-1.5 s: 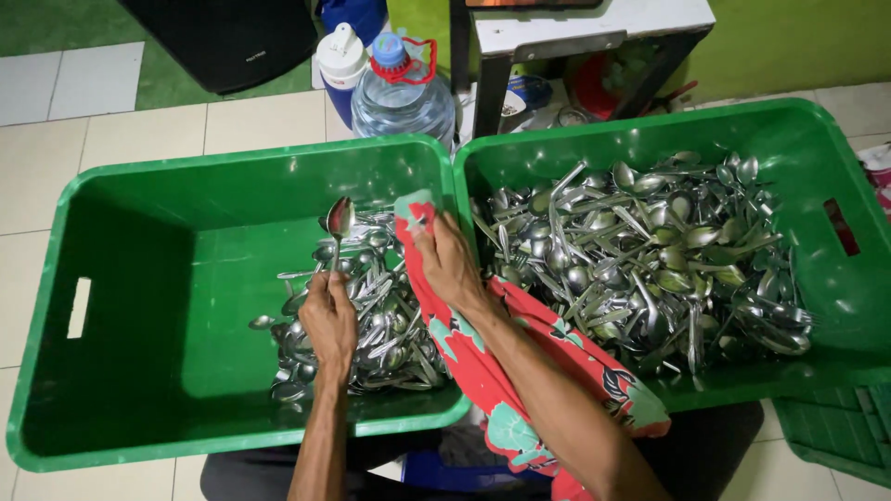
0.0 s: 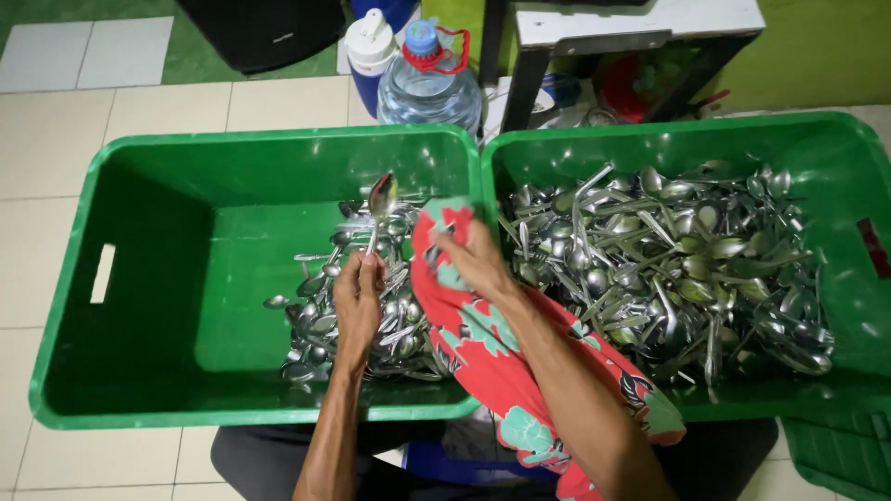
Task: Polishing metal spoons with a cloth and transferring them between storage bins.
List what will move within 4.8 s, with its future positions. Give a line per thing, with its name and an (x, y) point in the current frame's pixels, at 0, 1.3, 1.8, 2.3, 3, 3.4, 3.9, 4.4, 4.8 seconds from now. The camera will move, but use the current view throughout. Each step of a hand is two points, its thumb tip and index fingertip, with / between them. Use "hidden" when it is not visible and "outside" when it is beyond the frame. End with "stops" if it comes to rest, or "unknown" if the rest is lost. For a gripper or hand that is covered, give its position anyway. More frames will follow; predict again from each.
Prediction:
metal spoon: (377, 218) (404, 249) (408, 248) (404, 237) (397, 238) (393, 246) (408, 248) (402, 233) (408, 246)
red floral cloth: (498, 355) (526, 354) (524, 352) (520, 351) (519, 355) (526, 355) (520, 355) (511, 354) (524, 358)
left hand: (370, 259)/(389, 271) (392, 268)/(414, 280) (396, 271)/(412, 282) (380, 261)/(393, 273) (381, 269)/(392, 281) (393, 279)/(392, 279) (388, 285)/(392, 284) (384, 265)/(395, 276) (392, 260)/(399, 269)
right hand: (432, 241)/(443, 239) (418, 233)/(419, 223) (427, 220)/(430, 206) (452, 200)/(458, 188) (420, 215)/(413, 202) (403, 236)/(392, 226) (424, 215)/(421, 202) (438, 198)/(450, 193) (435, 216)/(433, 201)

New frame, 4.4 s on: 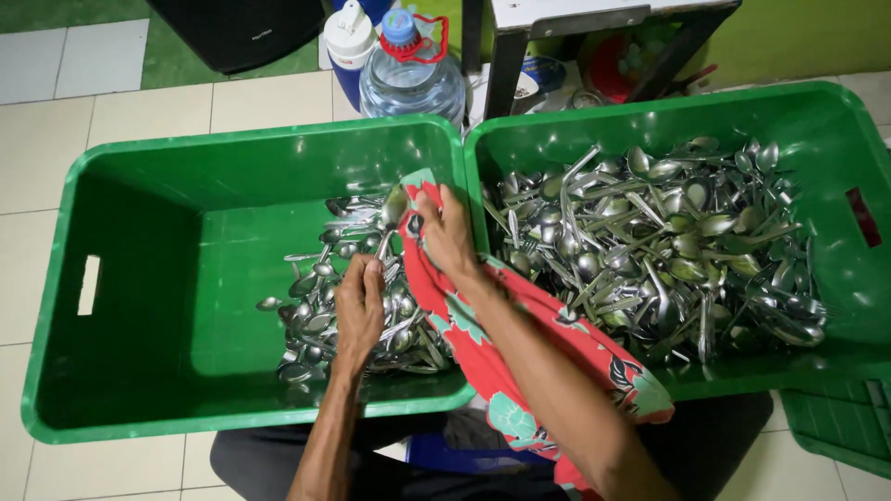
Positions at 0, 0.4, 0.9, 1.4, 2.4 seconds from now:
metal spoon: (387, 232) (393, 246) (393, 237) (378, 226) (399, 214)
red floral cloth: (504, 348) (515, 352) (522, 357) (525, 359) (506, 353)
right hand: (422, 195)/(435, 189) (419, 214)/(416, 198) (396, 246)/(388, 224) (381, 259)/(366, 247) (425, 202)/(429, 217)

